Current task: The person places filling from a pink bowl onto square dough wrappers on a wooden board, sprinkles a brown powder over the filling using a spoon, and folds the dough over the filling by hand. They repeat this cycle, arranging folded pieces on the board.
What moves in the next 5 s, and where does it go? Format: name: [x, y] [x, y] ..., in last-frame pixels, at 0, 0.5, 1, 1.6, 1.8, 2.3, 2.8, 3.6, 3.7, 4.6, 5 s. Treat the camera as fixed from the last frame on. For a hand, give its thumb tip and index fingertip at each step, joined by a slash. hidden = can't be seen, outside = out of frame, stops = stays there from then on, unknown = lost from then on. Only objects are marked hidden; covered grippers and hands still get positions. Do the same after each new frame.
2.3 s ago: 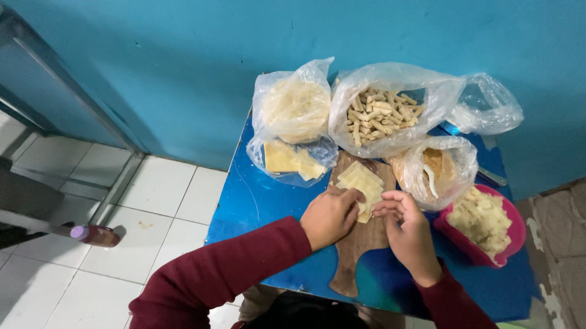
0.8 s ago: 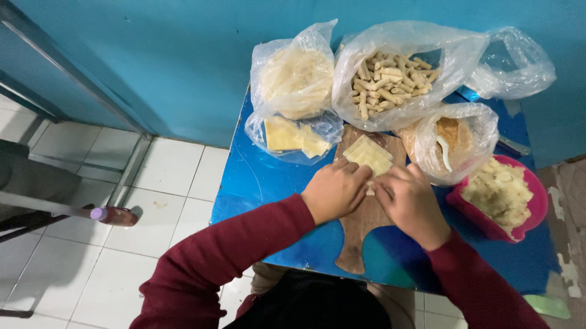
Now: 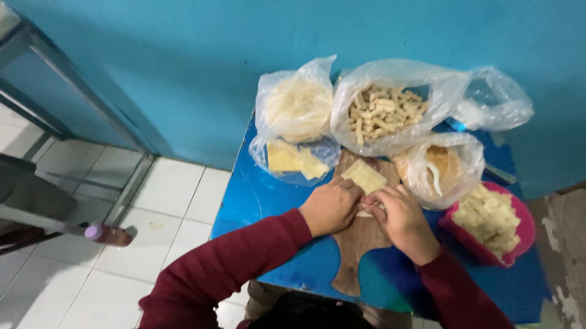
white plastic spoon: [435, 178] [435, 178] [435, 178] [435, 178] [435, 178] [435, 178] [435, 178] [453, 160] [449, 162] [463, 173] [385, 217]
square dough wrapper: [363, 203] [364, 195] [364, 191] [366, 185] [372, 176] hidden hidden hidden hidden hidden hidden
stack of dough wrappers: [364, 181] [364, 181] [364, 181] [364, 181] [364, 181] [364, 181] [371, 189] [386, 210] [370, 211] [364, 207] [364, 207]
left hand: [359, 206]/[356, 200] [355, 198]/[358, 197] [355, 199]/[356, 194] [350, 189]/[341, 179] [349, 188]/[339, 175] [350, 173]/[342, 171] [355, 174]/[355, 163] [379, 181]/[377, 170] [363, 186]/[360, 177] [339, 223]/[333, 215] [339, 222]/[335, 215]
right hand: [368, 209]/[370, 204] [372, 202]/[373, 198] [370, 195]/[371, 192] [369, 194]/[366, 186] [370, 181]/[372, 174] [419, 107]/[440, 86] [429, 195]/[439, 188] [446, 151]/[445, 149] [453, 152]/[450, 151] [495, 173]/[487, 170] [414, 212]/[401, 210]

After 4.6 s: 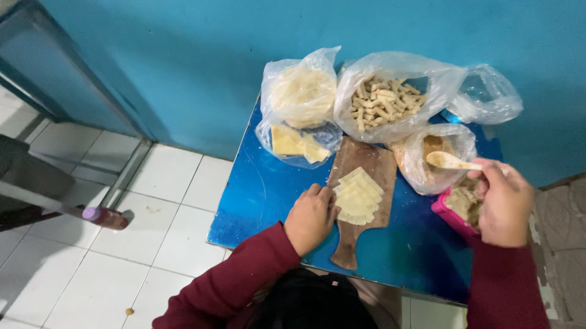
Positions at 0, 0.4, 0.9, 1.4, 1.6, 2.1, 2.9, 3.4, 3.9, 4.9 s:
white plastic spoon: [455, 164] [381, 202] [362, 216] [447, 173] [440, 168] stops
square dough wrapper: [355, 203] [355, 203] [359, 204] [362, 209] [362, 211] [359, 215] [354, 218] [356, 212] [351, 213] [355, 203]
left hand: [336, 208]/[331, 200] [337, 206]/[334, 199] [343, 205]/[345, 192] [352, 212]/[355, 197] [351, 209]/[357, 198] [351, 218]/[356, 201] [348, 225]/[352, 212] [350, 214]/[349, 204] [345, 218]/[349, 209] [351, 205]/[351, 202]
right hand: [485, 164]/[477, 162] [407, 199]/[396, 197] [383, 238]/[375, 227] [448, 177]/[469, 159] [406, 206]/[424, 198] [368, 221]/[376, 216] [364, 222]/[363, 217] [359, 220]/[364, 213] [359, 222]/[356, 213] [361, 208]/[360, 204]

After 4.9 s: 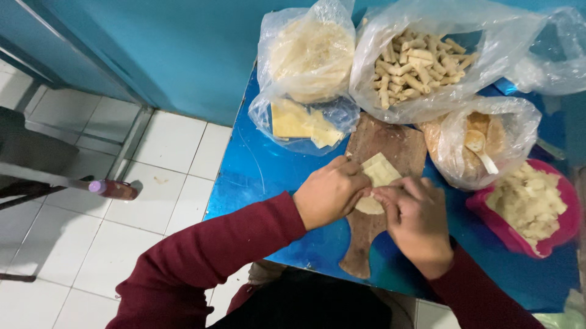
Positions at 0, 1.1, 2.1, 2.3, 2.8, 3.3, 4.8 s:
white plastic spoon: [482, 154] [482, 154] [485, 151] [490, 133] [490, 139] [487, 155] [469, 153]
square dough wrapper: [371, 191] [400, 156] hidden hidden hidden hidden hidden
left hand: [366, 194]/[366, 191] [364, 186]/[366, 169] [362, 182]/[359, 169] [363, 177]/[354, 169] [357, 169]/[349, 170] [357, 160]/[350, 165] [360, 191]/[361, 179]
right hand: [377, 197]/[376, 192] [401, 165]/[404, 157] [483, 161]/[493, 151] [488, 135]/[494, 126] [519, 129]/[506, 129] [534, 157]/[516, 155] [457, 182]/[472, 164]

